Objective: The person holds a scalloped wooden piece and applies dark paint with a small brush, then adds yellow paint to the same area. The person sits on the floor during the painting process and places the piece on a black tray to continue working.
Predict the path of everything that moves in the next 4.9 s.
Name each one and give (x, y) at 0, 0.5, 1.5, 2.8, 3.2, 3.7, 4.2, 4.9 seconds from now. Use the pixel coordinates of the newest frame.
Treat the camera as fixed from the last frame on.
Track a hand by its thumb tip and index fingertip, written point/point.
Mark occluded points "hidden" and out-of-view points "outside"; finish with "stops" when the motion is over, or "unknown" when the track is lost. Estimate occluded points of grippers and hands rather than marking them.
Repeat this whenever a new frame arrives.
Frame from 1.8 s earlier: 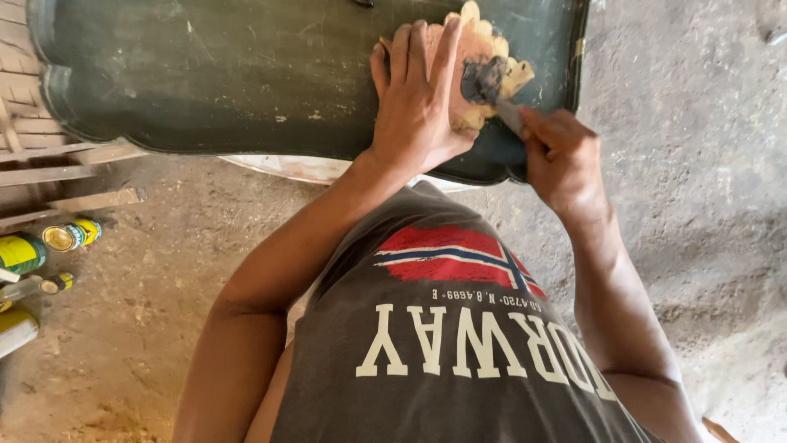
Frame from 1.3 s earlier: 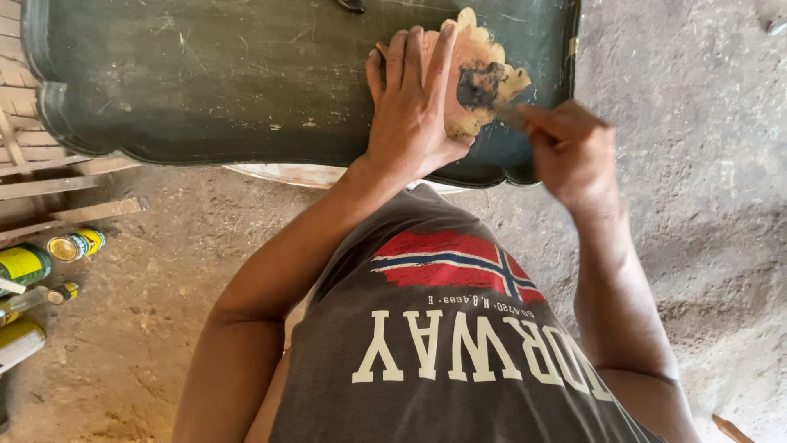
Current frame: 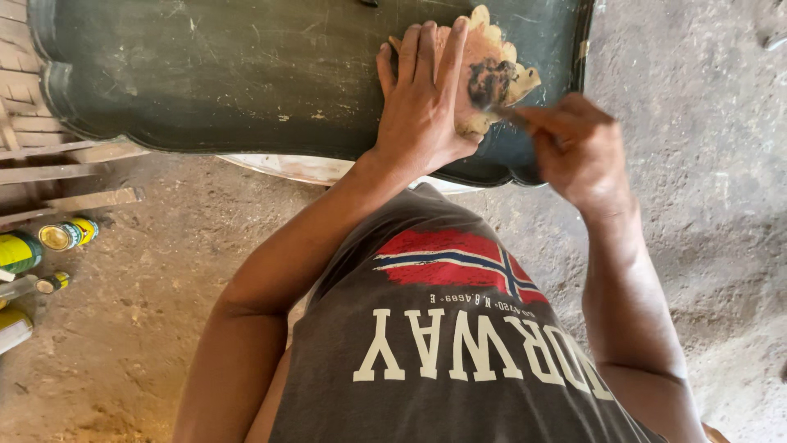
metal palette knife: (512, 116) (526, 92) (521, 100) (520, 101) (518, 97) (590, 76) (611, 153) (608, 162)
left hand: (477, 140)/(456, 17) (475, 140)/(458, 20) (473, 140)/(454, 24) (474, 138)/(453, 25) (474, 136)/(457, 19) (476, 143)/(446, 26) (429, 116)/(431, 93) (440, 223)/(443, 214)
right hand: (547, 109)/(525, 96) (560, 111)/(549, 109) (555, 122)/(540, 104) (544, 114)/(527, 104) (547, 116)/(530, 104) (626, 112)/(612, 100) (626, 172)/(625, 160) (621, 176)/(616, 168)

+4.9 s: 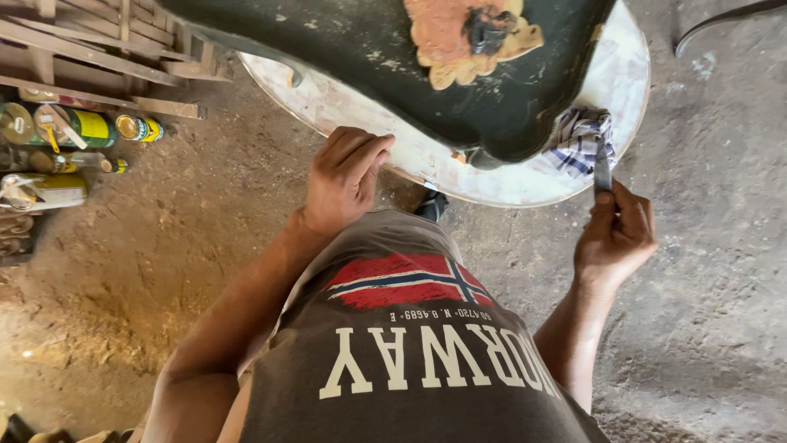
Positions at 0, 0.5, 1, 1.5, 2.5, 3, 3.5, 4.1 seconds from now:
metal palette knife: (603, 175) (392, 223) (167, 233) outside outside (23, 164) (30, 165) (37, 162)
small dark tin with gold lid: hidden hidden hidden hidden hidden hidden outside (83, 176)
left hand: (383, 152)/(386, 142) (208, 241)/(199, 256) (113, 300)/(97, 298) outside outside (35, 163)/(21, 164) outside (88, 178)/(73, 178)
right hand: (613, 193)/(610, 184) (404, 240)/(400, 227) (180, 241)/(171, 232) outside outside (24, 172)/(24, 170) (31, 173)/(32, 171) (37, 169)/(39, 167)

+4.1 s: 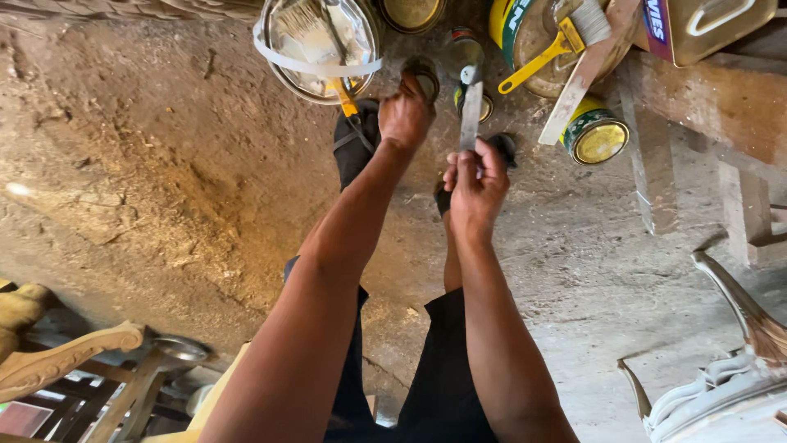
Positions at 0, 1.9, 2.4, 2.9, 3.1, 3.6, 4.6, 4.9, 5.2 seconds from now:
metal palette knife: (470, 121) (485, 78) (513, 74) (482, 112) (504, 179) outside outside outside outside
yellow paint can: hidden hidden hidden outside (402, 134) outside outside outside outside
round gold can lid: hidden hidden hidden hidden (390, 142) outside outside outside outside
right hand: (466, 152)/(465, 141) (481, 116)/(479, 104) (506, 114)/(503, 102) (478, 150)/(475, 143) (487, 220)/(484, 220) outside outside unknown

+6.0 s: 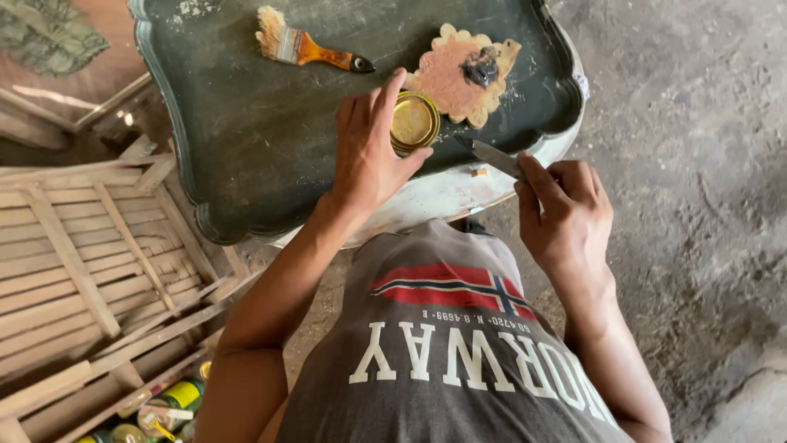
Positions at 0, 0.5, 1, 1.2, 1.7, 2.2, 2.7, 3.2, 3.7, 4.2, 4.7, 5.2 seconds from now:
metal palette knife: (496, 156) (498, 120) (511, 116) (508, 117) (497, 116) (475, 118) (488, 116) (479, 114) (476, 120) (470, 91) (404, 93) (427, 68)
yellow paint can: (412, 123) (425, 121) (421, 119) (424, 119) (426, 118) (410, 113) (411, 122) (414, 119) (411, 121) (406, 100) (396, 104) (396, 104)
round gold can lid: (412, 121) (428, 116) (425, 113) (427, 113) (428, 113) (412, 107) (411, 114) (416, 110) (411, 110) (393, 95) (358, 94) (354, 91)
left hand: (426, 153)/(399, 72) (436, 152)/(416, 61) (433, 152)/(411, 60) (434, 149)/(415, 57) (436, 149)/(420, 58) (425, 146)/(386, 48) (390, 155)/(419, 86) (389, 139)/(406, 88) (386, 115)/(405, 72) (401, 131)/(394, 74) (385, 126)/(340, 73) (378, 124)/(332, 70)
right hand: (524, 185)/(524, 157) (533, 137)/(522, 110) (546, 132)/(538, 102) (540, 132)/(528, 104) (529, 129)/(516, 103) (501, 136)/(491, 112) (518, 127)/(507, 102) (509, 129)/(497, 103) (499, 133)/(491, 111) (520, 98)/(501, 77) (433, 87)/(431, 79) (461, 40)/(454, 44)

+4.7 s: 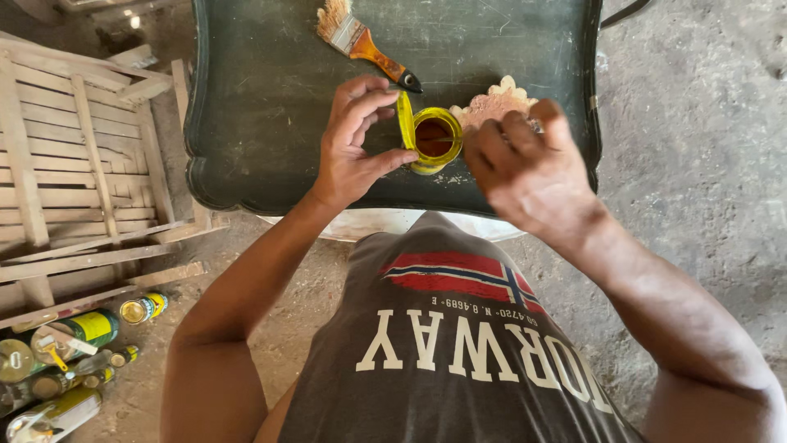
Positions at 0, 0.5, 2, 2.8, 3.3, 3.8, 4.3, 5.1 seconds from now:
metal palette knife: (450, 139) (478, 124) (559, 153) (584, 165) (584, 163) (570, 149) (544, 159) (533, 154)
scalloped wooden piece: (498, 108) (498, 108) (498, 108) (498, 108) (498, 108) (503, 127) stops
round gold can lid: (405, 122) (403, 118) (459, 107) (446, 109) (432, 132) stops
left hand: (417, 159)/(396, 96) (412, 157)/(391, 93) (476, 154)/(447, 135) (449, 94)/(433, 73) (443, 151)/(428, 155) (507, 194)/(508, 169) (506, 189)/(509, 137) (506, 187)/(507, 141)
right hand: (479, 145)/(480, 137) (520, 113)/(512, 113) (601, 181)/(590, 161) (604, 189)/(594, 168) (604, 187)/(595, 168) (587, 171)/(571, 150) (580, 169)/(560, 156) (580, 157)/(555, 152)

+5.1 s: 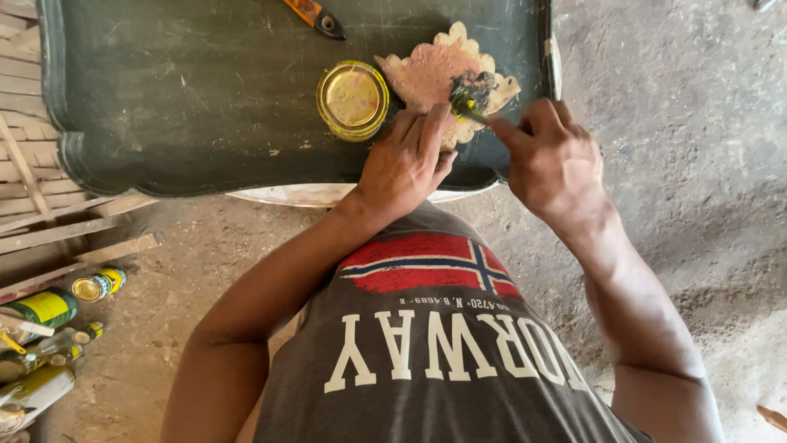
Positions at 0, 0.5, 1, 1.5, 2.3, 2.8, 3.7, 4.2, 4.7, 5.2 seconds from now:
metal palette knife: (477, 117) (494, 106) (499, 97) (487, 123) (491, 124) (496, 131) (494, 124) (487, 126) (486, 127) (502, 112)
right hand: (527, 120)/(501, 115) (524, 122)/(503, 115) (533, 120)/(510, 115) (520, 131)/(501, 123) (511, 140)/(504, 121) (520, 138)/(503, 122) (532, 145)/(514, 132) (536, 130)/(515, 118) (531, 143)/(507, 133) (536, 138)/(513, 128)

